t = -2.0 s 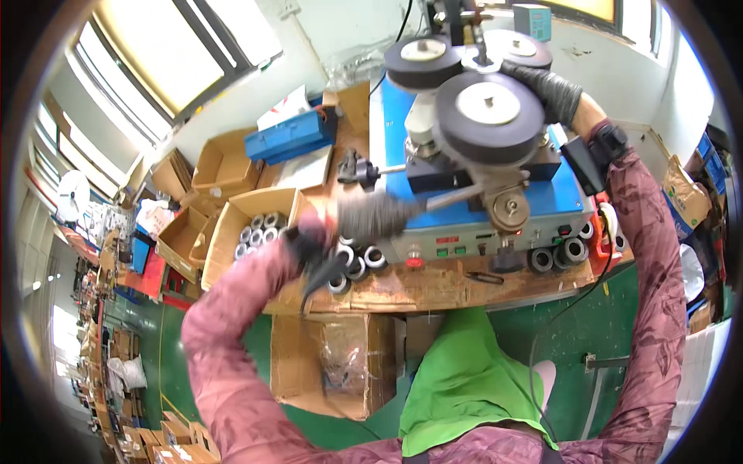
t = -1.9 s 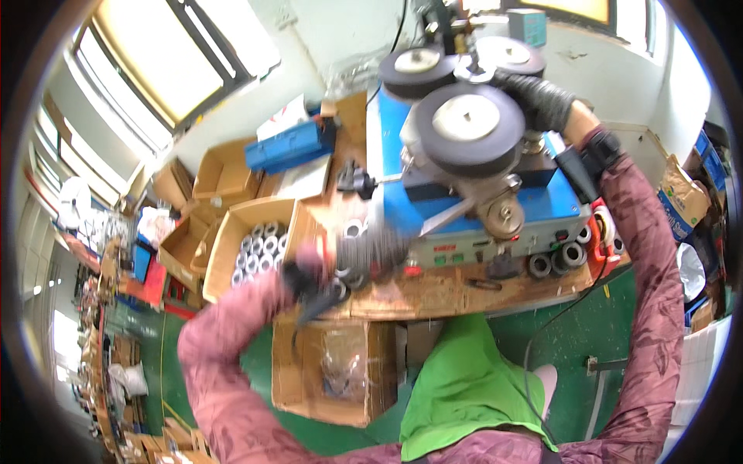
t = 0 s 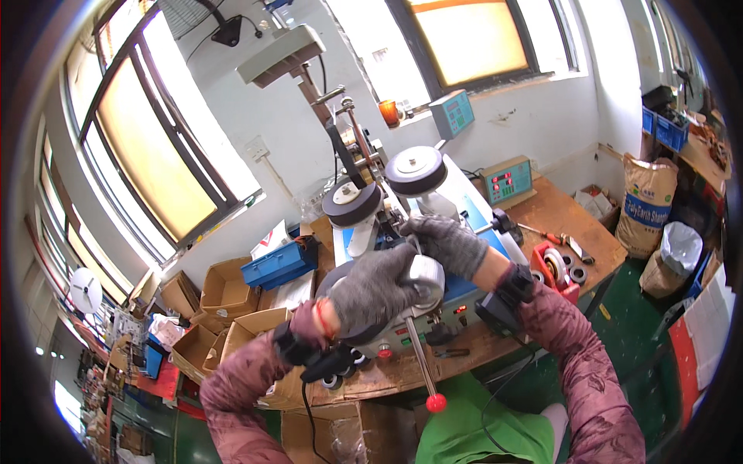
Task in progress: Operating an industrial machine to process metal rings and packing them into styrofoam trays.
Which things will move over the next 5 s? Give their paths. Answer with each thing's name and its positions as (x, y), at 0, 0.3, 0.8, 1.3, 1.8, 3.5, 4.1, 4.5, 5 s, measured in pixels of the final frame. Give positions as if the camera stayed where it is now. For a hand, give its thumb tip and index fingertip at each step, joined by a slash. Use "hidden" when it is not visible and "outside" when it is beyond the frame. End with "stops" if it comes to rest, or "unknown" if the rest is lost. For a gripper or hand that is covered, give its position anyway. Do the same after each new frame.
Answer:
silver tape-wrapped ring: (425, 278) (495, 429) (397, 370) stops
dark metal ring: (521, 302) (521, 302) (521, 302) (523, 298) (452, 251) (387, 193) (377, 193) stops
roller clamp lever with red knob: (421, 362) (421, 362) (421, 362) (421, 362) (421, 362) (424, 359) (359, 300) (365, 295) (364, 296)
left hand: (423, 295)/(421, 267) (479, 441)/(493, 409) (398, 367)/(392, 358) (382, 373)/(378, 367) (292, 280)/(327, 277) (417, 379)/(434, 380) (344, 299)/(349, 301) (344, 289)/(348, 291) (333, 296)/(335, 292)
right hand: (415, 224)/(404, 230) (569, 302)/(554, 297) (529, 370)/(527, 373) (515, 312)/(535, 291) (465, 273)/(462, 230) (408, 196)/(391, 180) (405, 190)/(387, 184) (418, 178)/(410, 150) (516, 184)/(510, 175)

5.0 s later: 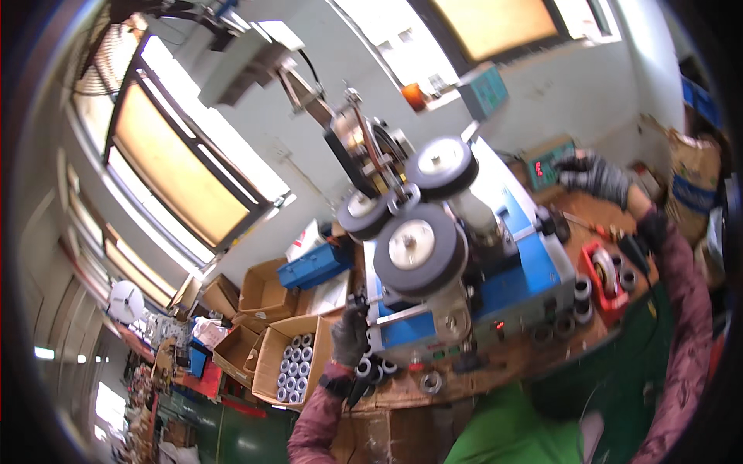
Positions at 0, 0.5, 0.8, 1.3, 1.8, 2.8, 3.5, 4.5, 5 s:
roller clamp lever with red knob: (392, 318) (378, 327) stops
left hand: (362, 314)/(364, 309) (383, 124)/(373, 121) (376, 126)/(365, 133) (375, 130)/(365, 136) (371, 130)/(364, 135) (384, 132)/(376, 138) (378, 123)/(373, 134) (382, 129)/(368, 142) (365, 138)/(364, 147)
right hand: (565, 181)/(558, 168) (399, 105)/(400, 113) (360, 102)/(365, 120) (352, 113)/(369, 128) (351, 119)/(365, 131) (368, 112)/(374, 125) (359, 116)/(364, 126) (351, 116)/(375, 118) (357, 118)/(364, 130)

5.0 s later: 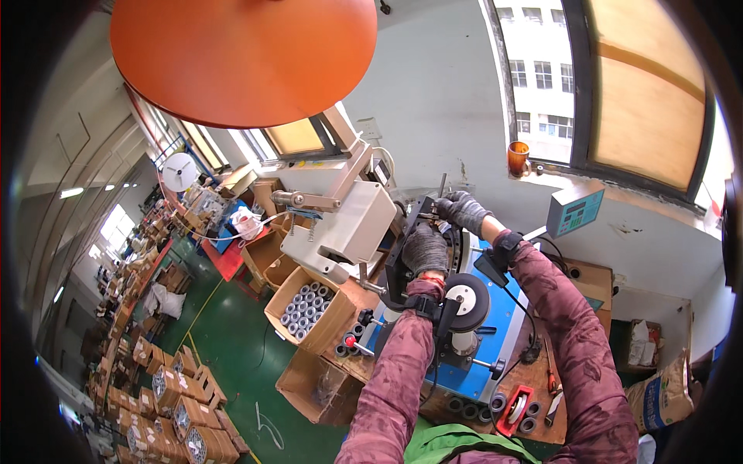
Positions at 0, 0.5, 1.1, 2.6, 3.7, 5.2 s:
left hand: (432, 228)/(428, 230) (434, 227)/(429, 221) (432, 223)/(428, 221) (432, 226)/(427, 230) (432, 229)/(428, 231) (362, 339)/(364, 323)
right hand: (437, 204)/(438, 211) (434, 219)/(438, 209) (431, 215)/(435, 209) (436, 193)/(440, 210) (427, 203)/(431, 216) (345, 246)/(349, 226)

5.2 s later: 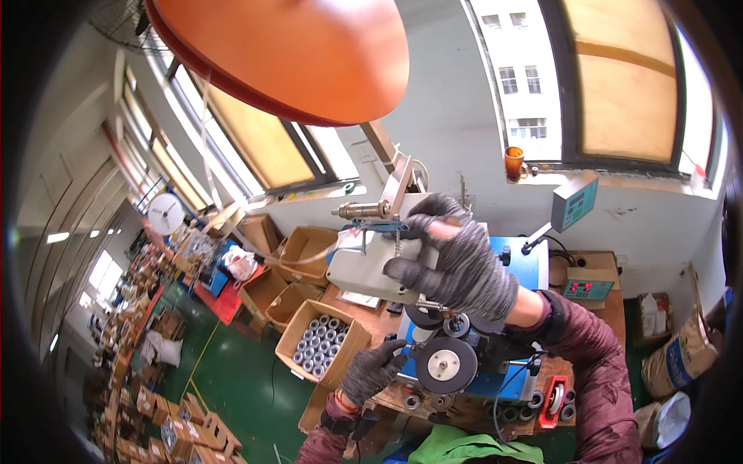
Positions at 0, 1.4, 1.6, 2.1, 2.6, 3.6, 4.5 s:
left hand: (401, 362)/(400, 346) (434, 386)/(440, 380) (430, 356)/(434, 349) (440, 332)/(441, 323) (443, 326)/(446, 316) (431, 413)/(433, 409) (510, 410)/(520, 395)
right hand: (401, 262)/(404, 240) (440, 391)/(445, 388) (449, 386)/(452, 379) (453, 385)/(452, 377) (456, 384)/(453, 376) (466, 294)/(471, 285) (481, 292)/(489, 288)

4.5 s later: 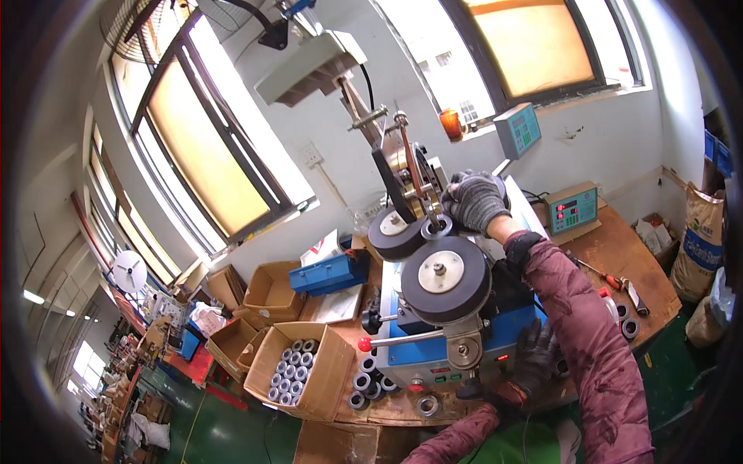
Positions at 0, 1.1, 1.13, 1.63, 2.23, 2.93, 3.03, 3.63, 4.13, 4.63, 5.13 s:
silver tape-wrapped ring: (427, 406) (427, 406) (427, 406) (427, 406) (427, 406) (427, 406) (427, 406) (427, 406) (432, 398) (423, 403) (432, 452)
left hand: (557, 356)/(559, 330) (521, 346)/(522, 332) (520, 346)/(522, 333) (536, 352)/(537, 331) (548, 359)/(548, 331) (549, 357)/(548, 332) (551, 358)/(549, 331) (551, 360)/(549, 333) (444, 422)/(447, 407) (434, 418)/(431, 401) (419, 449)/(442, 430)
right hand: (447, 203)/(455, 199) (432, 215)/(436, 212) (432, 214)/(436, 211) (433, 211)/(436, 207) (432, 209)/(434, 205) (434, 209)/(437, 206) (437, 209)/(436, 206) (435, 209)/(440, 205) (466, 199)/(460, 186) (625, 362)/(626, 357) (478, 453)/(476, 435)

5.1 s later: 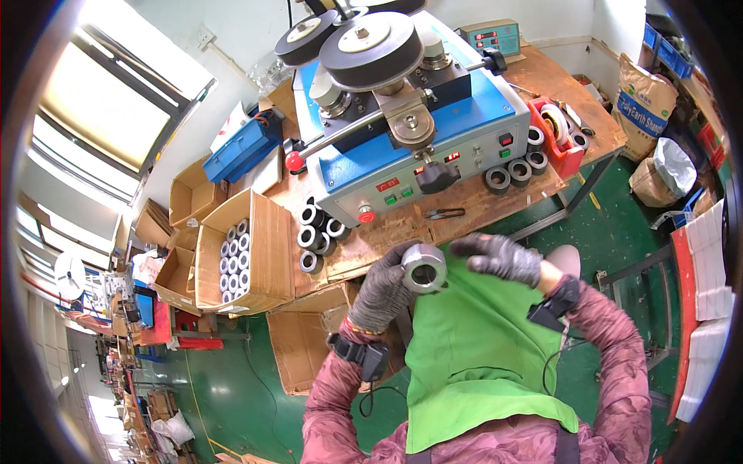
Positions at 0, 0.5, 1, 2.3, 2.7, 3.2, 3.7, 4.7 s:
silver tape-wrapped ring: (424, 269) (452, 268) (447, 251) (464, 258) (467, 255) (473, 273) (482, 284) (485, 299)
left hand: (406, 269)/(423, 244) (459, 276)/(445, 251) (455, 257)/(439, 232) (466, 259)/(455, 238) (467, 253)/(454, 235) (470, 275)/(460, 257) (482, 284)/(473, 264) (470, 263)/(485, 286)
right hand: (474, 264)/(461, 248) (481, 289)/(461, 298) (479, 295)/(467, 304) (482, 331)/(475, 321) (473, 333)/(471, 326) (517, 275)/(512, 266) (521, 279)/(514, 272) (524, 259)/(524, 262)

